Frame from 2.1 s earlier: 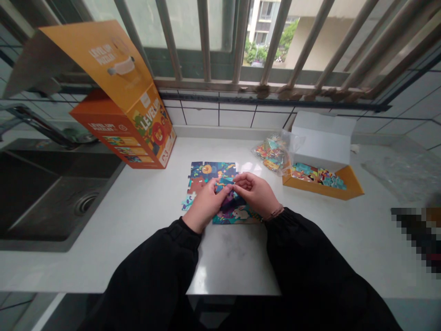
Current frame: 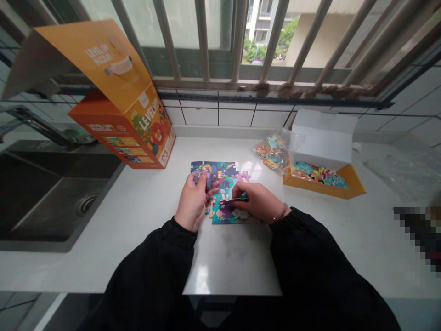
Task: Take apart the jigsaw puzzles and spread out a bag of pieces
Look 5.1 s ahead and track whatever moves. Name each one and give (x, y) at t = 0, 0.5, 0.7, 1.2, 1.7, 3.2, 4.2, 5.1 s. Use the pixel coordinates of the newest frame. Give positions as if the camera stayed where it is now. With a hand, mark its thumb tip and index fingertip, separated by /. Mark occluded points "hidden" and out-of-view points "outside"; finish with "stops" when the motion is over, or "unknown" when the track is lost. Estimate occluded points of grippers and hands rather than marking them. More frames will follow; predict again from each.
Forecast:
stack of purple and blue puzzle pieces: (204, 181) (224, 187) stops
left hand: (207, 170)/(204, 173) (234, 182)/(230, 180) (224, 176)/(221, 178) (223, 175)/(223, 177) (223, 175)/(225, 176) (221, 173)/(223, 180) (229, 178)/(228, 181) (236, 184)/(229, 181)
right hand: (230, 205)/(234, 200) (228, 192)/(233, 187) (230, 192)/(233, 181) (234, 185)/(232, 180) (236, 184)/(237, 182) (225, 192)/(227, 179) (240, 175)/(236, 176) (231, 185)/(234, 185)

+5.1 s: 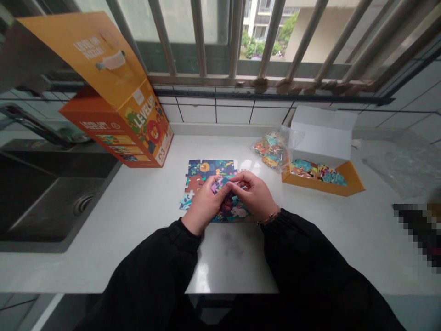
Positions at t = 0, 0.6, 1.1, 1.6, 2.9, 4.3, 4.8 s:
stack of purple and blue puzzle pieces: (221, 185) (223, 181) (221, 188) (219, 186) (227, 180) (234, 183) hidden
clear plastic bag: (407, 167) (407, 167) (407, 167) (417, 149) (221, 164) (233, 168) (252, 170)
left hand: (234, 183)/(226, 179) (229, 179)/(223, 173) (232, 180)/(227, 185) (228, 178)/(225, 182) (229, 188)/(230, 171) (235, 199)/(240, 193) (239, 200)/(246, 192)
right hand: (228, 183)/(232, 183) (238, 173)/(227, 172) (379, 156)/(375, 159) (393, 143)/(388, 138) (230, 185)/(225, 185) unknown

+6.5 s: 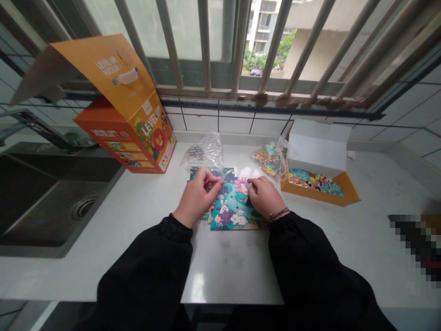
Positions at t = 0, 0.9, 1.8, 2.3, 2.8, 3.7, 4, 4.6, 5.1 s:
colorful animal jigsaw puzzle: (224, 200) (227, 198) (222, 215) (222, 216) (222, 216) (229, 215) (232, 213) (228, 219) (230, 215)
left hand: (222, 185)/(215, 182) (238, 206)/(232, 180) (207, 180)/(206, 176) (208, 181)/(205, 172) (199, 184)/(195, 174) (234, 207)/(228, 189) (235, 201)/(230, 203) (235, 198)/(235, 189) (229, 230)/(236, 206)
right hand: (252, 188)/(248, 182) (243, 180)/(249, 175) (243, 198)/(237, 188) (235, 200)/(236, 188) (233, 196)/(232, 190) (242, 181)/(242, 181) (251, 174)/(246, 175) (240, 186)/(238, 185) (243, 223)/(236, 196)

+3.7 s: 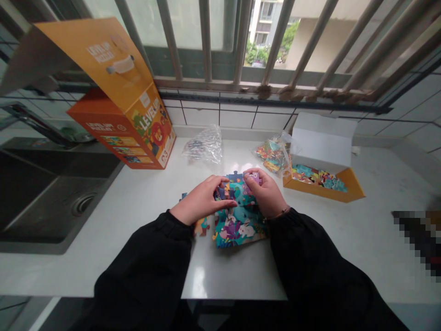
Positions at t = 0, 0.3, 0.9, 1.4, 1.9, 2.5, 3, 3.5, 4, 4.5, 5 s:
left hand: (236, 203)/(230, 185) (238, 198)/(232, 199) (238, 195)/(237, 185) (231, 226)/(237, 202) (225, 205)/(233, 185) (226, 202)/(229, 189) (234, 201)/(231, 195) (235, 187)/(234, 189) (229, 190)/(233, 182) (226, 185)/(227, 184) (228, 187)/(227, 181)
right hand: (245, 176)/(244, 176) (254, 170)/(248, 170) (242, 182)/(240, 181) (245, 220)/(238, 192) (251, 194)/(248, 184) (257, 213)/(259, 201) (253, 194)/(258, 192) (249, 178)/(245, 182) (243, 181)/(244, 171) (250, 173)/(248, 176) (234, 177)/(236, 172)

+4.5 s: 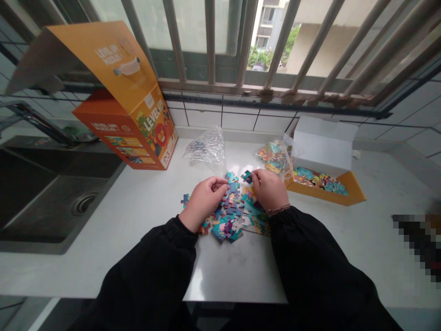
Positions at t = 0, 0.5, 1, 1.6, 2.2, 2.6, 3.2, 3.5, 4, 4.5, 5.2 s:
teal and green puzzle section: hidden hidden hidden hidden (256, 215) (256, 213) (257, 211) (256, 193) (245, 184) (243, 187) (240, 186)
left hand: (229, 187)/(229, 185) (230, 189)/(229, 183) (234, 190)/(231, 180) (226, 185)/(225, 185) (227, 178)/(228, 184) (238, 188)/(235, 188) (233, 189)/(230, 189) (231, 187)/(230, 189) (241, 190)/(232, 190) (240, 190)/(231, 187) (242, 194)/(237, 197)
right hand: (252, 175)/(250, 178) (236, 179)/(238, 174) (237, 179)/(240, 171) (235, 192)/(233, 178) (244, 175)/(243, 169) (239, 181)/(231, 178) (255, 213)/(258, 205) (255, 188)/(261, 185) (246, 179)/(252, 179) (246, 180)/(253, 179) (242, 186)/(242, 184)

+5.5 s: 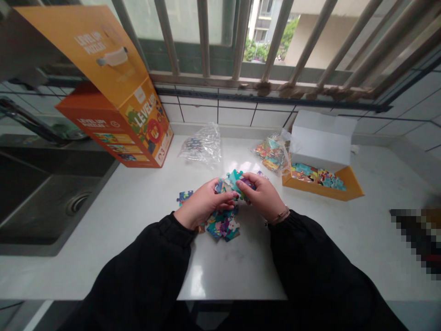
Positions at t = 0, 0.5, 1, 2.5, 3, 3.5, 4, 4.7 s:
orange and blue puzzle piece: hidden hidden hidden (261, 185) (258, 180) (236, 183) hidden hidden
left hand: (239, 193)/(233, 187) (231, 185)/(230, 183) (235, 190)/(235, 185) (226, 176)/(221, 180) (228, 177)/(225, 182) (239, 188)/(232, 186) (233, 184)/(226, 183) (233, 185)/(229, 183)
right hand: (237, 182)/(237, 184) (238, 180)/(243, 181) (237, 181)/(239, 179) (265, 183)/(267, 183) (253, 184)/(259, 181) (235, 186)/(237, 181) (246, 179)/(248, 175) (242, 189)/(243, 187)

